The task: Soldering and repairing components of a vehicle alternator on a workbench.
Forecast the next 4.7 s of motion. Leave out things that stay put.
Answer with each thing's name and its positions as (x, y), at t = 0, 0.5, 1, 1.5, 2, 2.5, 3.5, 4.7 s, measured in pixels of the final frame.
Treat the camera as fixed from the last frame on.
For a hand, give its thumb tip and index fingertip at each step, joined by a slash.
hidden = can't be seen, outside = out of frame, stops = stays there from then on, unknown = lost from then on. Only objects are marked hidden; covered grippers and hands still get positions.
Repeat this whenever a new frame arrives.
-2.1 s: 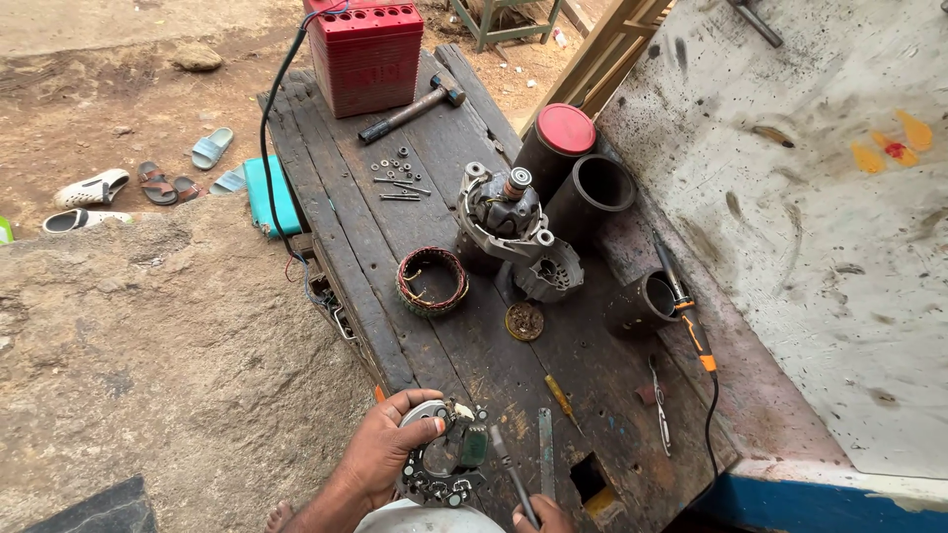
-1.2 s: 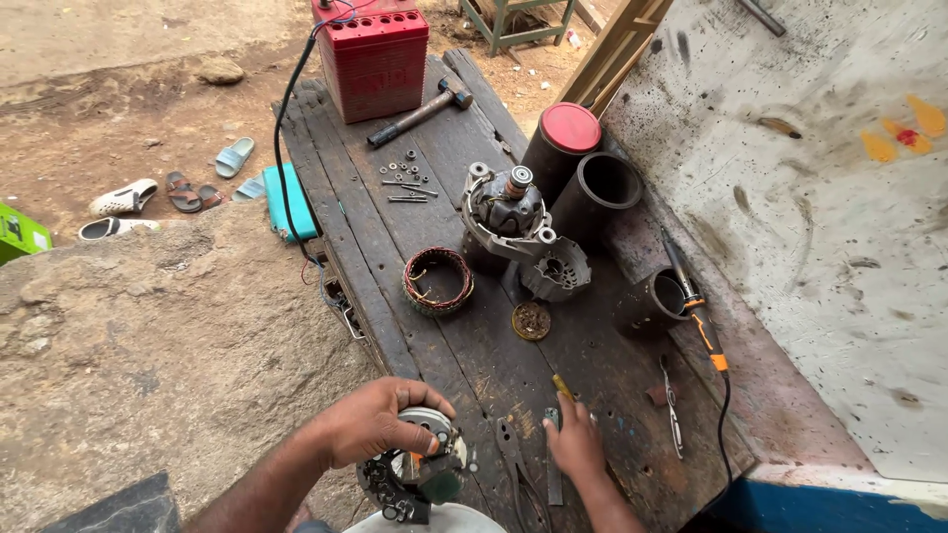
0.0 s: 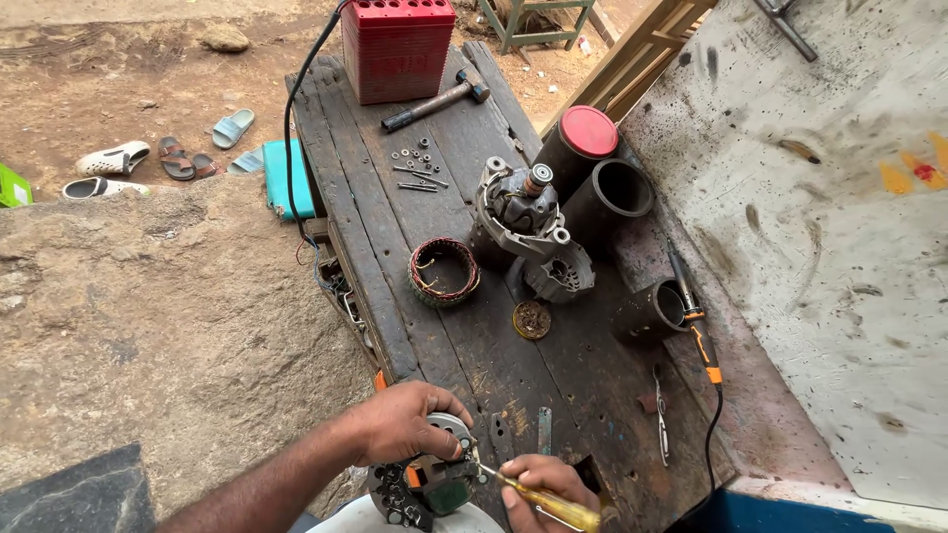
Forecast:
round alternator rectifier assembly: (425, 471) (424, 482) (424, 486) (421, 482) (422, 453) (426, 445) (426, 447) (433, 449)
yellow-handled screwdriver: (545, 500) (510, 526) outside (478, 531) (460, 486) (473, 481) (480, 474) (475, 470)
left hand: (457, 456)/(467, 429) (455, 466)/(459, 436) (454, 468)/(456, 440) (440, 461)/(443, 435) (426, 429)/(416, 406) (437, 439)/(436, 400) (436, 438)/(434, 403) (439, 441)/(437, 407)
right hand: (511, 482)/(524, 475) (507, 500)/(501, 500) (494, 502)/(491, 500) (476, 509)/(472, 497) (475, 472)/(459, 442) (479, 473)/(475, 452) (489, 475)/(486, 453) (470, 468)/(475, 442)

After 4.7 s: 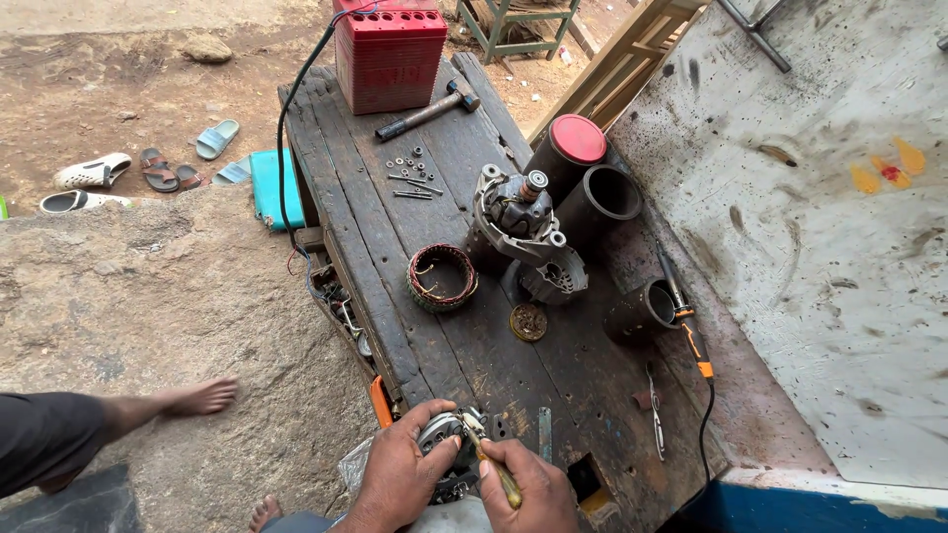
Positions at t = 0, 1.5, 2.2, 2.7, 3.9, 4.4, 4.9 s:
round alternator rectifier assembly: (449, 452) (453, 456) (457, 465) (457, 469) (450, 427) (464, 430) (471, 434)
dark metal combination pliers: (502, 428) (502, 428) (566, 462) (575, 460) (514, 442) hidden hidden
yellow-handled screwdriver: (496, 469) (598, 412) stops
left hand: (454, 444)/(450, 411) (481, 436)/(493, 417) (488, 455)/(501, 434) (489, 460)/(500, 442) (449, 398)/(453, 377) (459, 395)/(462, 378) (453, 437)/(463, 393)
right hand: (485, 468)/(488, 443) (507, 505)/(521, 485) (594, 483)/(592, 473) (614, 480)/(610, 476) (517, 492)/(518, 455) (513, 431)/(489, 423) (514, 468)/(511, 430)

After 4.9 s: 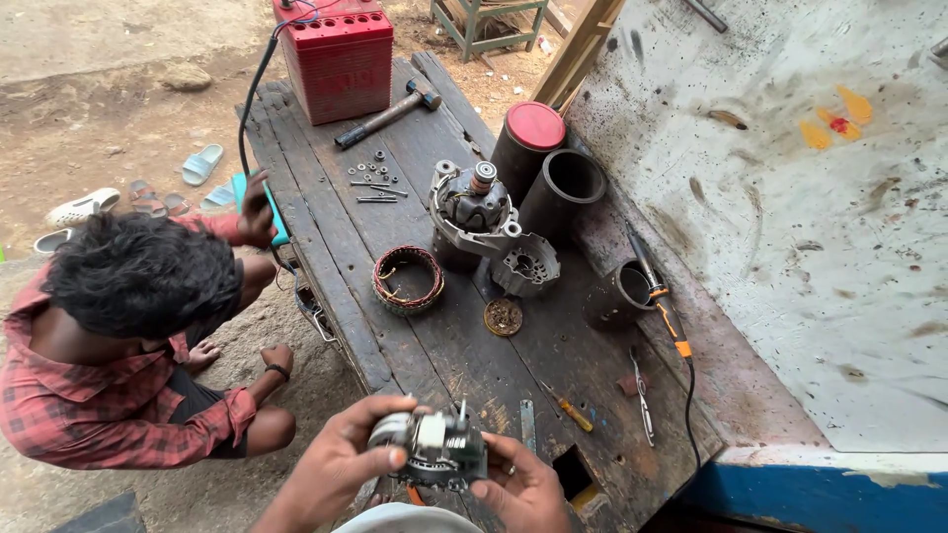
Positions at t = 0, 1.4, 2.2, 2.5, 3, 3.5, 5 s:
round alternator rectifier assembly: (430, 449) (403, 488) (398, 488) (405, 481) (418, 461) (396, 472) (424, 476)
left hand: (402, 456)/(415, 407) (334, 505)/(335, 472) (332, 510)/(329, 483) (330, 442)/(389, 416) (389, 458)/(391, 402) (409, 475)/(403, 418) (430, 423)/(441, 420)
right hand: (478, 480)/(480, 438) (471, 503)/(478, 474) (483, 516)/(476, 500) (468, 517)/(473, 499) (484, 449)/(474, 425) (436, 457)/(425, 433) (464, 443)/(444, 427)

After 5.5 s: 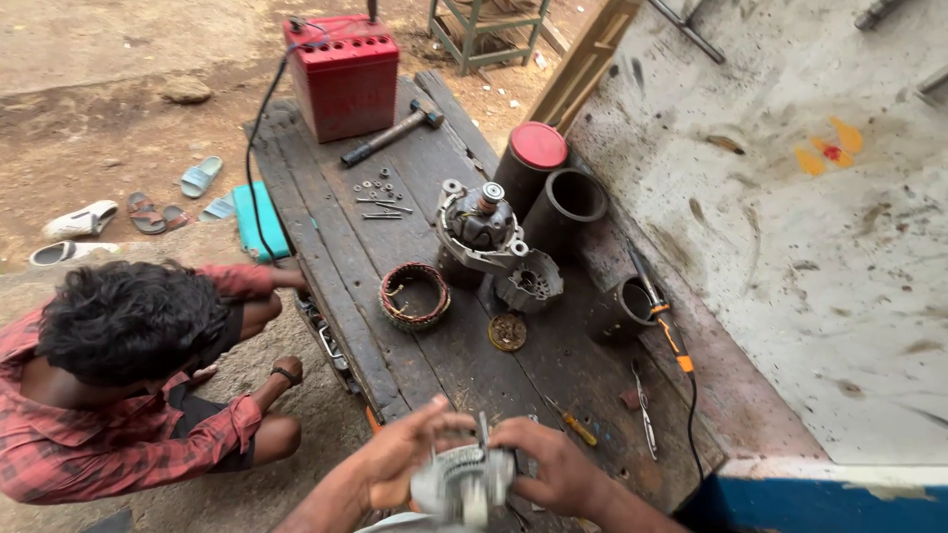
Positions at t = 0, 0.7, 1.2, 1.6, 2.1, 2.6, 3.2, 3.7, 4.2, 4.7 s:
round alternator rectifier assembly: (465, 480) (463, 416) (470, 420) (460, 417) (431, 404) (435, 388) (434, 383) stops
yellow-handled screwdriver: (573, 423) (573, 423) (573, 423) (573, 423) (573, 423) (573, 423) (502, 398) (487, 387) stops
left hand: (440, 397)/(474, 426) (444, 439)/(432, 405) (450, 443)/(449, 415) (440, 440)/(438, 404) (413, 421)/(411, 385) (415, 397)/(409, 357) (440, 382)/(409, 360) (442, 382)/(411, 354) (449, 386)/(412, 351) (450, 388)/(412, 352)
right hand: (506, 484)/(494, 442) (475, 445)/(467, 432) (467, 450)/(464, 430) (455, 447)/(451, 430) (428, 430)/(416, 434) (564, 426)/(577, 404) (507, 405)/(501, 393) (491, 392)/(483, 384) stops

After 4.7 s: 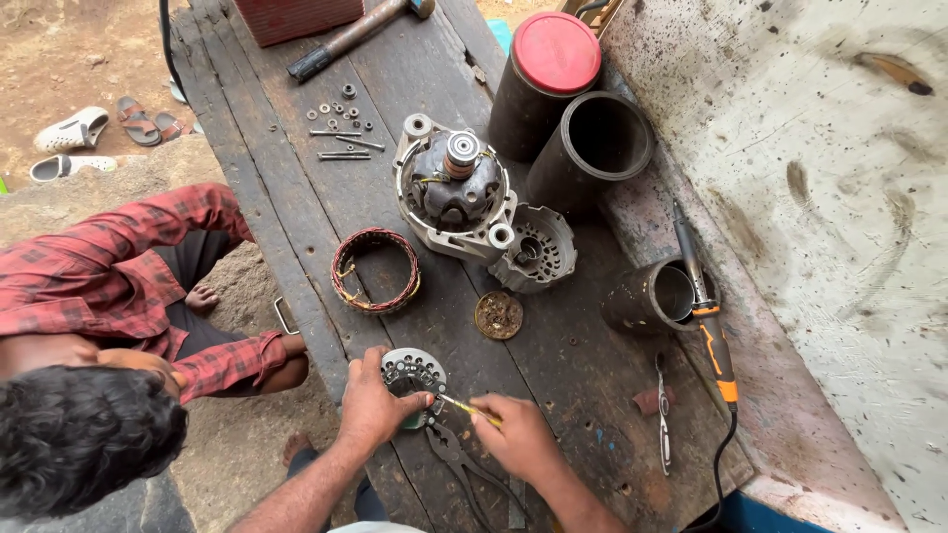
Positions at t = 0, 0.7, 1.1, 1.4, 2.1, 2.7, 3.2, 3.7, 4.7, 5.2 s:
round alternator rectifier assembly: (412, 385) (414, 384) (415, 382) (413, 381) (412, 380) (417, 383) (422, 367) (435, 369) (427, 375) (435, 424)
yellow-handled screwdriver: (472, 410) (473, 409) (468, 419) (467, 419) (469, 413) (477, 412) (529, 388) (575, 366) stops
left hand: (429, 401)/(385, 351) (431, 400)/(388, 350) (432, 398)/(387, 348) (430, 397)/(388, 347) (432, 396)/(388, 349) (432, 394)/(391, 348) (407, 366)/(386, 347) (422, 382)/(388, 384) (405, 399)/(410, 387) (423, 443)/(429, 405)

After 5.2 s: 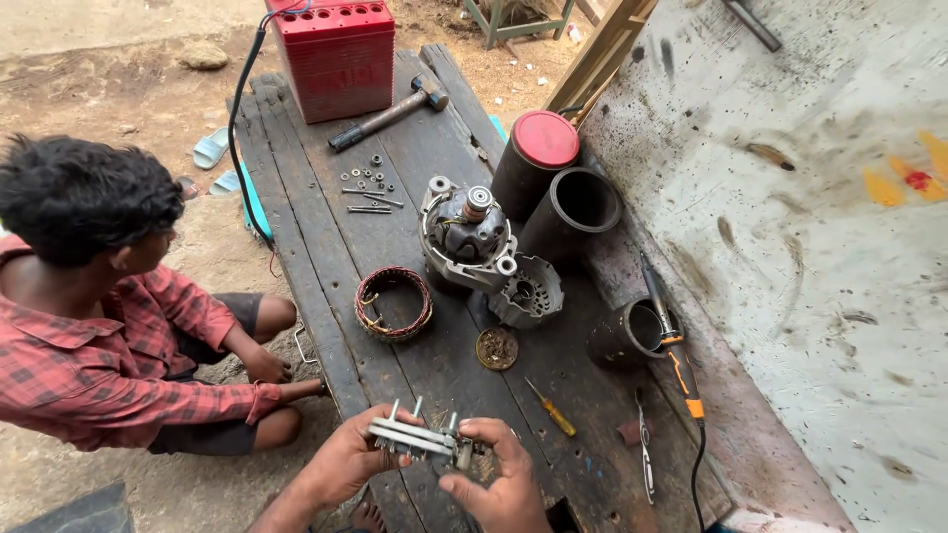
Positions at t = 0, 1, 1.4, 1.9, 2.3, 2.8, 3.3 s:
round alternator rectifier assembly: (422, 438) (423, 465) (424, 438) (418, 411) stops
left hand: (410, 460)/(416, 427) (397, 468)/(405, 430) (405, 460)/(400, 466) (400, 430)/(395, 417) (398, 422)/(395, 408) (397, 425)/(389, 406) (394, 422)/(389, 399)
right hand: (444, 477)/(463, 431) (464, 504)/(478, 460) (468, 415)/(462, 415) (458, 406)/(456, 401) (456, 406)/(455, 399) (473, 408)/(465, 402) (545, 437)/(538, 430)

